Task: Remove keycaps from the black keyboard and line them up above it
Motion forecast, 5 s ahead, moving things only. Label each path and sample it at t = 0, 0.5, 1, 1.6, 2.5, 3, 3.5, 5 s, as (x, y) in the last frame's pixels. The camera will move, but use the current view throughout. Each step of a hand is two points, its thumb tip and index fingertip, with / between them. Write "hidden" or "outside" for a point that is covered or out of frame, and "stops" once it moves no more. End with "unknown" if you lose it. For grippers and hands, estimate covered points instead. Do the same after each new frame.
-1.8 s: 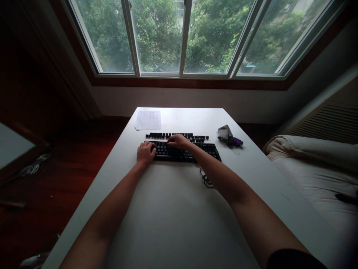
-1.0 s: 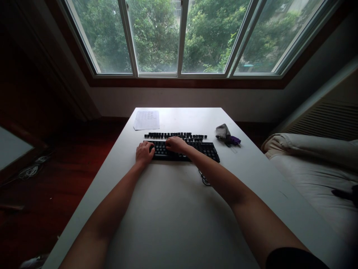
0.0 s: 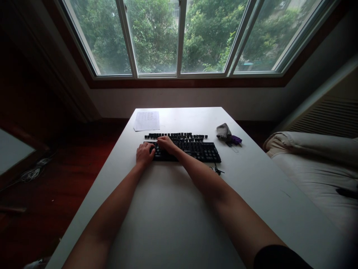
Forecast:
left hand: (154, 149)/(154, 147) (154, 149)/(154, 147) (154, 148)/(154, 149) (164, 162)/(164, 149) (166, 160)/(166, 148) (166, 161)/(166, 148) (165, 160)/(165, 149) (173, 162)/(174, 151)
right hand: (157, 142)/(162, 144) (167, 137)/(168, 136) (170, 142)/(168, 140) (171, 142)/(169, 141) (174, 151)/(173, 149) (174, 151)/(172, 149) (168, 140)/(173, 144) (181, 138)/(183, 141)

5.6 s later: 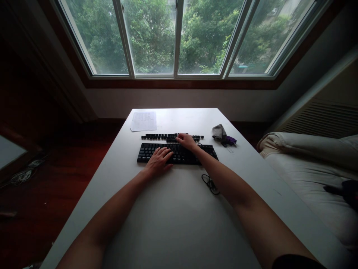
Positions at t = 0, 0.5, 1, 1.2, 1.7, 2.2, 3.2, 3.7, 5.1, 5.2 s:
left hand: (172, 164)/(175, 153) (169, 162)/(172, 154) (168, 162)/(171, 154) (168, 162)/(171, 153) (168, 162)/(171, 153) (168, 163)/(171, 153) (168, 163)/(171, 153) (167, 163)/(171, 153) (167, 163)/(167, 150) (167, 163)/(167, 151)
right hand: (177, 139)/(178, 140) (168, 142)/(168, 140) (167, 140)/(166, 138) (167, 140)/(167, 138) (167, 141)/(167, 139) (165, 141)/(165, 139) (173, 151)/(172, 149) (172, 152)/(172, 150) (170, 131)/(175, 137) (169, 131)/(174, 136)

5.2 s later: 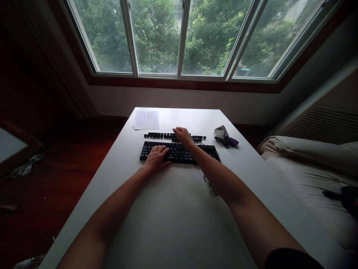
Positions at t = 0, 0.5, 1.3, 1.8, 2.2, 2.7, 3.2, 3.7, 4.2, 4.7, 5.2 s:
right hand: (173, 130)/(178, 135) (173, 140)/(173, 138) (174, 140)/(173, 137) (176, 141)/(176, 139) (179, 144)/(179, 143) (183, 149)/(181, 147) (180, 149)/(179, 148) (182, 149)/(177, 145) (181, 151)/(177, 149) (182, 151)/(180, 150) (180, 150)/(180, 149)

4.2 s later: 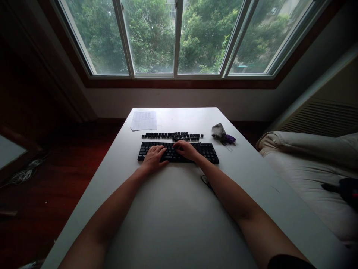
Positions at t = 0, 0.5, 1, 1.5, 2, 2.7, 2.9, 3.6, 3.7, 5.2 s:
right hand: (178, 150)/(174, 149) (178, 150)/(176, 149) (177, 149)/(177, 149) (178, 150)/(177, 150) (174, 142)/(181, 146) (172, 147)/(178, 149) (172, 145)/(178, 149) (170, 140)/(175, 144) (172, 138)/(176, 142) (175, 142)/(174, 140)

